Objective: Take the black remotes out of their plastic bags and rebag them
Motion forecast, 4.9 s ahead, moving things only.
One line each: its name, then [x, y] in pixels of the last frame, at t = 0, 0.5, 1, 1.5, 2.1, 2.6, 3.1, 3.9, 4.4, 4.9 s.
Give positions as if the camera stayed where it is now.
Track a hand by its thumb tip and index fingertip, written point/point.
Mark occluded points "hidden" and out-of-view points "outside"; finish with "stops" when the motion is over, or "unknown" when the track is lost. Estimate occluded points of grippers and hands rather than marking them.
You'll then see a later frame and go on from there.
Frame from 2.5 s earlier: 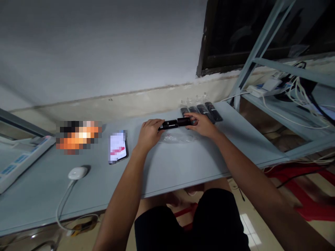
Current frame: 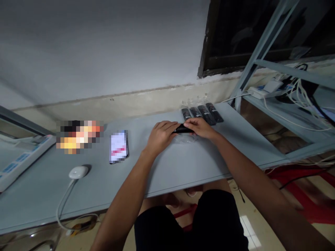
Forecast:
black remote control: [179, 128] [180, 128] [193, 114] [195, 116] [195, 116] [187, 116] [186, 121] [181, 134] [176, 162] [175, 160]
clear plastic bag: [181, 139] [181, 139] [174, 138] [172, 133] [174, 133] [165, 137] [166, 153] [180, 162] [176, 161] [174, 156]
left hand: [177, 133]/[180, 124] [178, 131]/[185, 122] [180, 143]/[181, 132] [174, 138]/[174, 129] [174, 137]/[176, 129] [175, 133]/[174, 122] [179, 130]/[179, 126] [176, 131]/[176, 135] [177, 130]/[177, 132] [176, 126]/[174, 129]
right hand: [183, 125]/[182, 127] [183, 130]/[180, 127] [189, 119]/[193, 107] [191, 117]/[206, 99] [191, 117]/[206, 97] [181, 120]/[205, 101] [182, 121]/[194, 103] [179, 128]/[181, 117] [176, 140]/[180, 141] [179, 128]/[183, 132]

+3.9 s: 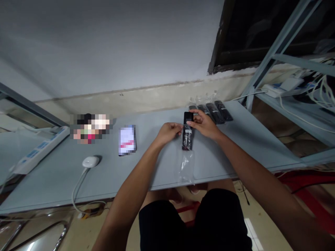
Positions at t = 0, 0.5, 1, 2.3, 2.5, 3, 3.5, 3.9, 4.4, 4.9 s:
black remote control: [188, 131] [182, 158] [181, 156] [183, 147] [183, 147] [183, 147] [185, 144] [186, 144] [188, 141] [187, 138]
clear plastic bag: [186, 158] [182, 157] [181, 152] [183, 144] [183, 143] [183, 143] [185, 143] [186, 143] [188, 141] [187, 138]
left hand: [183, 127]/[183, 131] [184, 126]/[184, 129] [184, 122]/[181, 125] [182, 121]/[180, 123] [184, 123]/[180, 127] [183, 121]/[181, 124] [181, 125]/[182, 124] [184, 125]/[181, 123] [187, 134]/[184, 137] [188, 130]/[185, 129]
right hand: [187, 124]/[189, 113] [183, 136]/[187, 138] [187, 125]/[190, 129] [188, 122]/[187, 127] [186, 124]/[187, 128] [186, 127]/[186, 131] [189, 125]/[185, 125] [186, 134]/[186, 126] [188, 124]/[190, 120] [189, 124]/[189, 123]

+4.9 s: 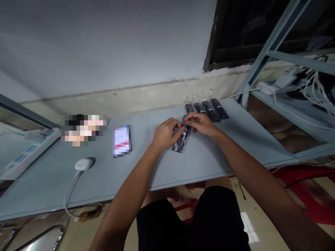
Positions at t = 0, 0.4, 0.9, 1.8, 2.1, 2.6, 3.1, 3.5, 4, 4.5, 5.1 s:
black remote control: [183, 137] [186, 131] [179, 129] [180, 118] [182, 117] [181, 111] stops
clear plastic bag: [183, 137] [186, 131] [179, 128] [180, 116] [182, 115] [181, 109] stops
black remote control: [219, 109] [219, 109] [219, 109] [218, 110] [221, 102] [192, 114] [196, 138] [166, 110] [166, 106] [175, 117] [182, 123]
clear plastic bag: [219, 107] [219, 107] [219, 107] [218, 108] [220, 100] [188, 116] [199, 142] [168, 111] [169, 108] [160, 109] [147, 122]
left hand: [184, 129]/[180, 128] [191, 152]/[190, 117] [184, 145]/[184, 120] [177, 130]/[180, 123] [181, 132]/[184, 123] [158, 110]/[157, 106] [185, 121]/[183, 125] [150, 104]/[150, 107] [149, 103]/[148, 97] [140, 101]/[142, 98] [179, 132]/[180, 115]
right hand: [184, 123]/[184, 121] [187, 116]/[188, 107] [202, 106]/[201, 104] [217, 112]/[222, 109] [220, 102]/[221, 102] [197, 111]/[198, 109] [183, 124]/[185, 130] [190, 114]/[184, 124] [190, 110]/[183, 116] [187, 114]/[184, 117] [188, 123]/[183, 119]

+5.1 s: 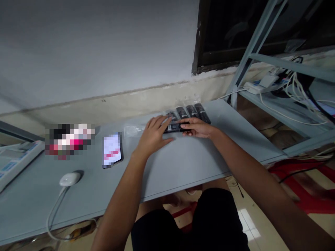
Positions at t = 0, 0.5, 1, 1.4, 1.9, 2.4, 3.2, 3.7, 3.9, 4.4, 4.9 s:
black remote control: [174, 128] [187, 119] [192, 132] [189, 133] [189, 121] [183, 132] [177, 128] [171, 121] [161, 121] [168, 122] [168, 123]
clear plastic bag: [137, 130] [145, 138] [156, 143] [156, 142] [162, 144] stops
left hand: [172, 137]/[172, 120] [161, 137]/[167, 129] [172, 147]/[175, 139] [172, 146]/[175, 136] [179, 140]/[181, 125] [174, 132]/[178, 127] [175, 133]/[180, 126] [161, 129]/[165, 119] [156, 128]/[159, 118] [156, 129]/[160, 120] [156, 129]/[161, 121]
right hand: [180, 128]/[176, 123] [192, 114]/[193, 114] [180, 120]/[180, 122] [178, 120]/[177, 123] [183, 118]/[182, 112] [178, 134]/[175, 128] [177, 130]/[178, 126] [181, 122]/[182, 115] [185, 118]/[184, 117] [184, 125]/[182, 113] [184, 126]/[181, 113]

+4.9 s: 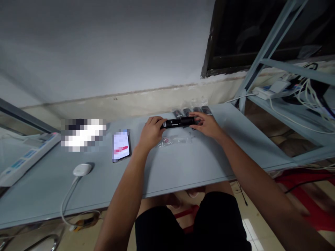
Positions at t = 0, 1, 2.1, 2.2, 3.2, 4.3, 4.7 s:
black remote control: [175, 123] [175, 123] [180, 124] [180, 125] [186, 129] [193, 118] [189, 121]
left hand: [163, 128]/[168, 120] [164, 129]/[167, 121] [172, 130]/[177, 122] [172, 131]/[178, 122] [180, 135]/[187, 128] [182, 140]/[181, 128] [183, 137]/[182, 126]
right hand: [190, 126]/[188, 114] [191, 126]/[188, 113] [188, 119]/[187, 123] [188, 120]/[187, 124] [186, 130]/[183, 127] [189, 122]/[198, 103] [184, 126]/[197, 104]

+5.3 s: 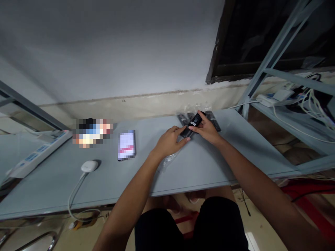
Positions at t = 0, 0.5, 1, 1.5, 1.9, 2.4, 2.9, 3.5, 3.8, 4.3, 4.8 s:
black remote control: [192, 125] [191, 128] [187, 136] [180, 163] [178, 163] [178, 162] [179, 158] [184, 151] [187, 153] [206, 130] [221, 121]
clear plastic bag: [171, 155] [177, 160] [180, 167] [181, 160] [179, 160] [180, 157] [181, 155] [185, 150] [189, 151] [206, 128] [220, 119]
left hand: [190, 139]/[189, 127] [185, 132]/[186, 131] [183, 134]/[182, 137] [184, 130]/[182, 134] [183, 130]/[181, 132] [181, 130]/[180, 128] [181, 128]/[178, 125] [182, 132]/[181, 130] [181, 131]/[183, 133] [178, 128]/[178, 126] [180, 130]/[180, 130]
right hand: [189, 127]/[197, 111] [189, 130]/[195, 111] [188, 133]/[188, 117] [185, 134]/[184, 140] [185, 136]/[187, 142] [187, 130]/[186, 127] [185, 137]/[184, 141] [188, 134]/[184, 131] [190, 128]/[187, 132] [202, 121]/[201, 114] [217, 114]/[218, 112]

